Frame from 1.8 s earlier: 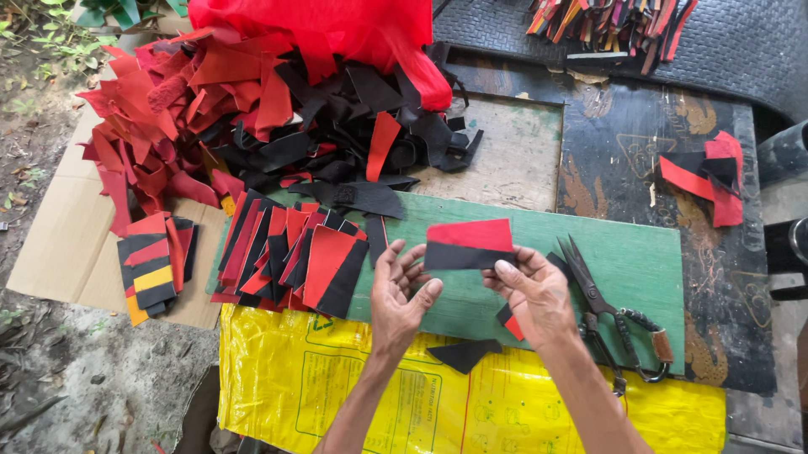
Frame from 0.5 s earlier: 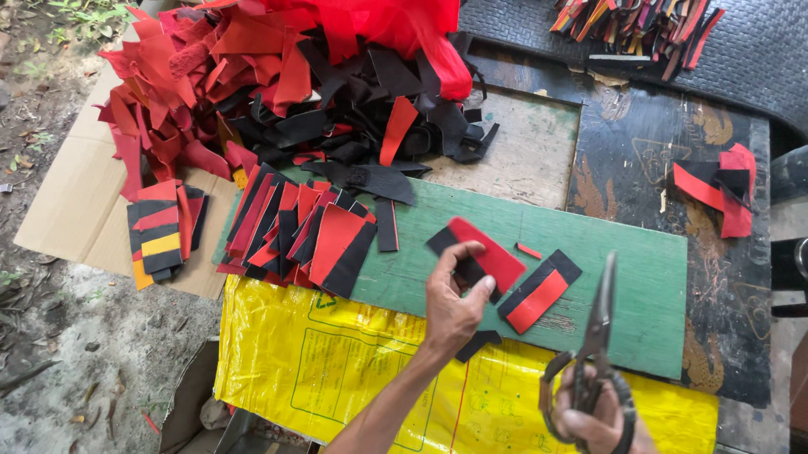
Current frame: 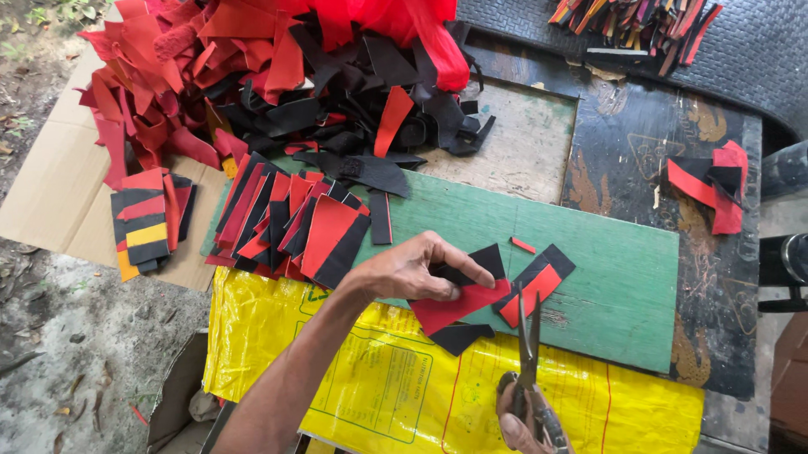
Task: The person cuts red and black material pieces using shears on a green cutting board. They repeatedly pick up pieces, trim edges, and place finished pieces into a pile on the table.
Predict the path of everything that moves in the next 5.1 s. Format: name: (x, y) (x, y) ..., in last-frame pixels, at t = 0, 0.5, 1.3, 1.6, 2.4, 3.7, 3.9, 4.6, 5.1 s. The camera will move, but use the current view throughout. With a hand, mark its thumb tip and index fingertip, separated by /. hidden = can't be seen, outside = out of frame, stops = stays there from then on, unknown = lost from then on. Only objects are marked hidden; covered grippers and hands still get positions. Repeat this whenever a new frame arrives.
red and black leather panel: (462, 293) (463, 304) (457, 260) (457, 261) (483, 269) (491, 273) (492, 273) (499, 289) (499, 291)
black metal shears: (528, 378) (516, 377) (530, 375) (523, 367) (523, 356) (528, 358) (529, 358) (538, 350) (538, 351)
left hand: (446, 299)/(488, 285) (448, 306)/(494, 297) (477, 283)/(471, 251) (486, 279)/(468, 247) (511, 289)/(488, 253) (519, 291)/(495, 255) (520, 292)/(496, 256) (529, 312)/(508, 274) (528, 313)/(507, 276)
right hand: (499, 416)/(503, 405) (497, 404)/(495, 405) (493, 396)/(506, 408) (496, 396)/(493, 386) (493, 374)/(495, 372) (507, 373)/(503, 388) (505, 371)/(503, 388) (513, 369)/(511, 379) (512, 372)/(511, 381)

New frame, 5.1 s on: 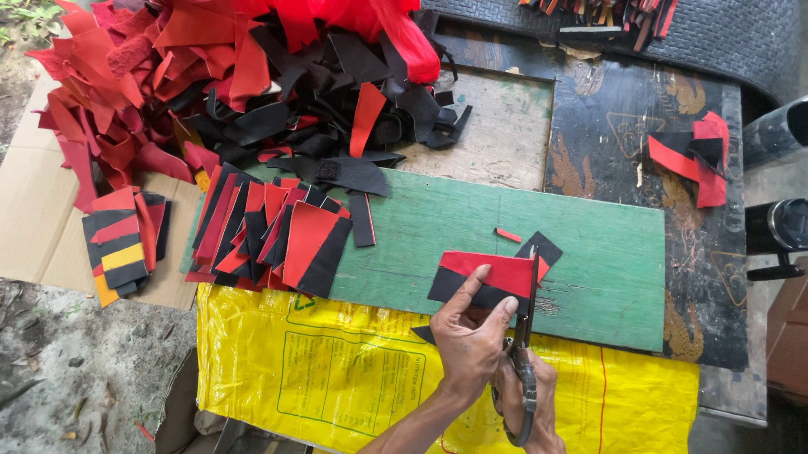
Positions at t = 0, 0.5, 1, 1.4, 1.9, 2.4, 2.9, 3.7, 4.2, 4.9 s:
red and black leather panel: (482, 281) (445, 254) (448, 259) (436, 226) (435, 217) (442, 243) (447, 223) (441, 219) stops
black metal shears: (523, 340) (585, 311) (597, 278) (589, 264) stops
angular red leather scrap: (250, 69) (250, 69) (250, 69) (250, 69) (250, 69) (250, 69) (250, 69) (250, 69) (250, 56) (324, 108)
small red leather trimmings: (508, 235) (508, 235) (508, 235) (502, 245) (458, 328) (455, 371) stops
left hand: (512, 302)/(489, 266) (500, 325)/(471, 269) (436, 264)/(423, 258) (422, 230)/(413, 218) (420, 227)/(414, 217) (425, 249)/(420, 234) (431, 229)/(425, 225) (276, 101)/(267, 108) (270, 88)/(237, 63) (314, 92)/(303, 81)
right hand: (502, 360)/(502, 370) (560, 322)/(578, 332) (584, 297)/(599, 281) (508, 248)/(507, 242) (477, 327)/(474, 317) (482, 294)/(482, 288) (471, 284)/(472, 267) (450, 266)/(461, 228) (446, 267)/(458, 227) (448, 260)/(460, 226)

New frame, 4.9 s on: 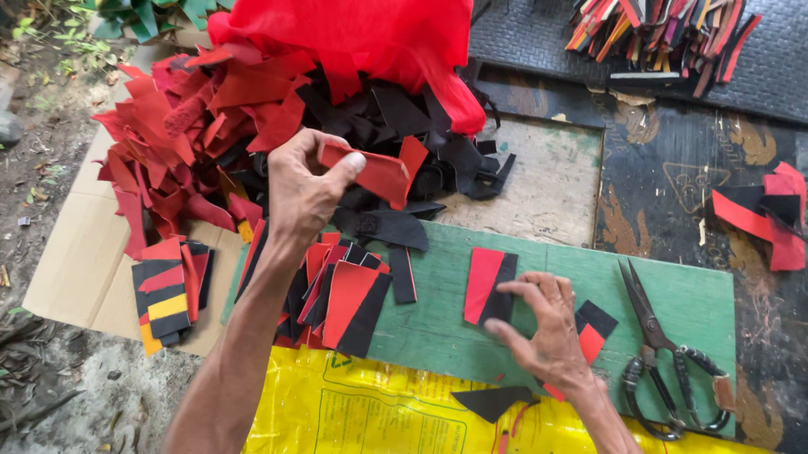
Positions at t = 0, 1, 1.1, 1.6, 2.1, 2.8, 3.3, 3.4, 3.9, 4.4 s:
pointed black leather scrap: (494, 402) (473, 404) (472, 405) (533, 382) (559, 327) (572, 330) (572, 330) (572, 330) (580, 316) (576, 317)
angular red leather scrap: (369, 172) (451, 265) (447, 267) (438, 299) (456, 341) (480, 357) (481, 365) (480, 368) (462, 303) (486, 337)
left hand: (359, 157)/(348, 146) (424, 253)/(429, 241) (419, 256)/(425, 244) (404, 298)/(416, 282) (450, 349)/(452, 340) (450, 359)/(448, 366) (465, 362)/(451, 327) (457, 362)/(450, 336) (418, 294)/(414, 277) (452, 321)/(450, 300)
right hand: (493, 324)/(506, 288) (491, 423)/(480, 391) (495, 433)/(481, 398) (521, 395)/(523, 378) (576, 324)/(586, 302) (503, 389)/(511, 359) (495, 339)/(494, 315) (494, 335)/(494, 311) (542, 340)/(535, 326) (526, 356)/(524, 333)

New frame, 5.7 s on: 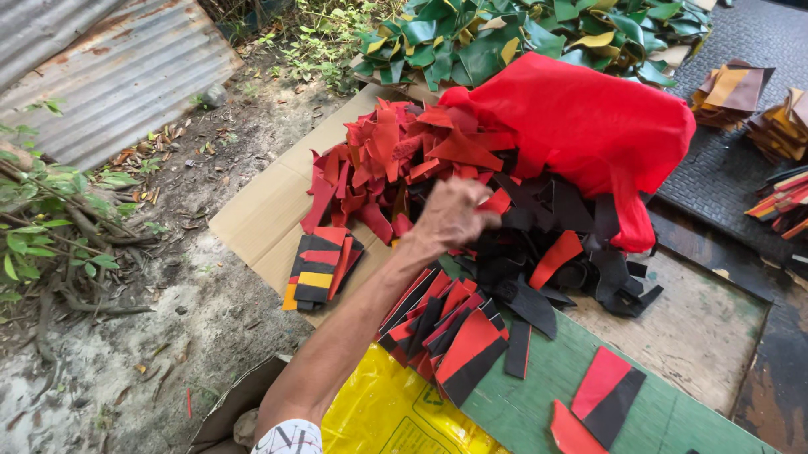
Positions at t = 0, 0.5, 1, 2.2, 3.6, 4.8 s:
angular red leather scrap: (573, 433) (594, 438) outside outside (670, 440) outside
tapered red leather scrap: hidden hidden (601, 372) outside stops
notched red leather scrap: hidden hidden (385, 139) (385, 139) (467, 186) (564, 429)
left hand: (485, 211)/(479, 195) (395, 125)/(393, 121) (552, 366)/(558, 334) (548, 401)/(552, 373) (442, 200)/(443, 178) (525, 385)/(517, 339)

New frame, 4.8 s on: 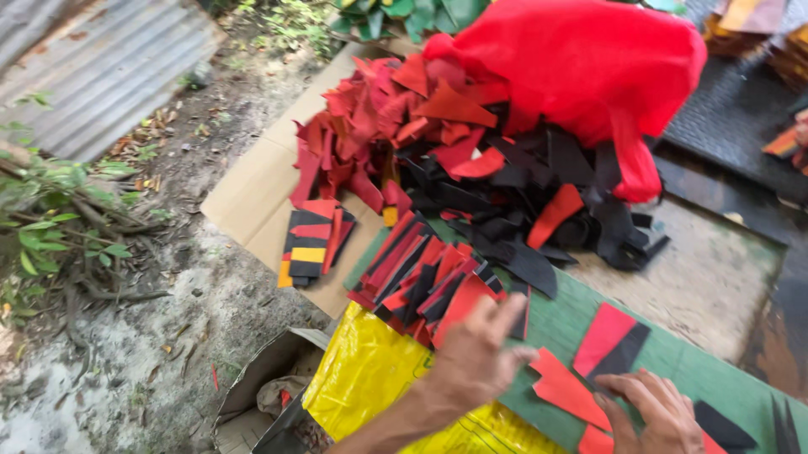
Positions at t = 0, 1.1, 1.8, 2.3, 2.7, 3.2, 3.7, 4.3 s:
bunch of red leather scraps: (379, 126) (379, 126) (382, 97) (408, 98) (408, 102) (408, 105) (401, 106) (401, 112)
left hand: (522, 343)/(513, 296) (313, 116)/(317, 95) (338, 33)/(335, 25) (405, 42)/(400, 37) (389, 52)/(389, 31) (444, 66)/(455, 63) (441, 95)/(441, 76) (373, 145)/(365, 72)
right hand: (599, 396)/(605, 377) (586, 373)/(593, 361) (597, 382)/(604, 369) (594, 388)/(602, 376) (593, 392)/(599, 377) (597, 393)/(604, 379) (602, 392)/(608, 378) (594, 395)/(601, 381)

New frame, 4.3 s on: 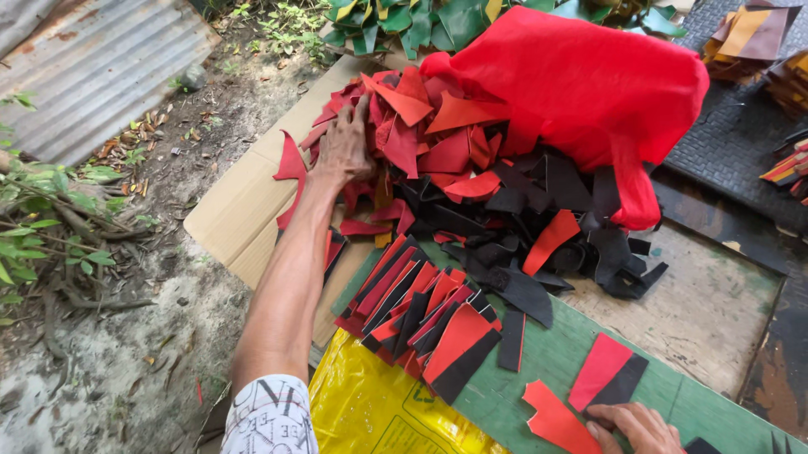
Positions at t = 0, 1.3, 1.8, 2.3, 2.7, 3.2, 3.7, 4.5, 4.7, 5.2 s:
bunch of red leather scraps: (398, 132) (424, 124) (424, 128) (427, 130) (417, 129) (408, 123) (420, 124) (415, 132) (412, 131) (408, 128)
left hand: (368, 164)/(362, 93) (364, 118)/(344, 96) (452, 149)/(456, 96) (437, 113)/(417, 79) (431, 132)/(419, 111) (398, 115)/(391, 101) (418, 115)/(401, 114) (404, 110)/(418, 99) (398, 109)/(403, 86) (377, 97)/(375, 77)
right hand: (589, 424)/(595, 409) (596, 424)/(604, 412) (596, 422)/(604, 409) (595, 423)/(603, 412) (550, 335)/(552, 318) (477, 162)/(498, 144) (477, 166)/(495, 143) (498, 148)/(500, 138) (501, 152)/(502, 142) (503, 160)/(503, 148)

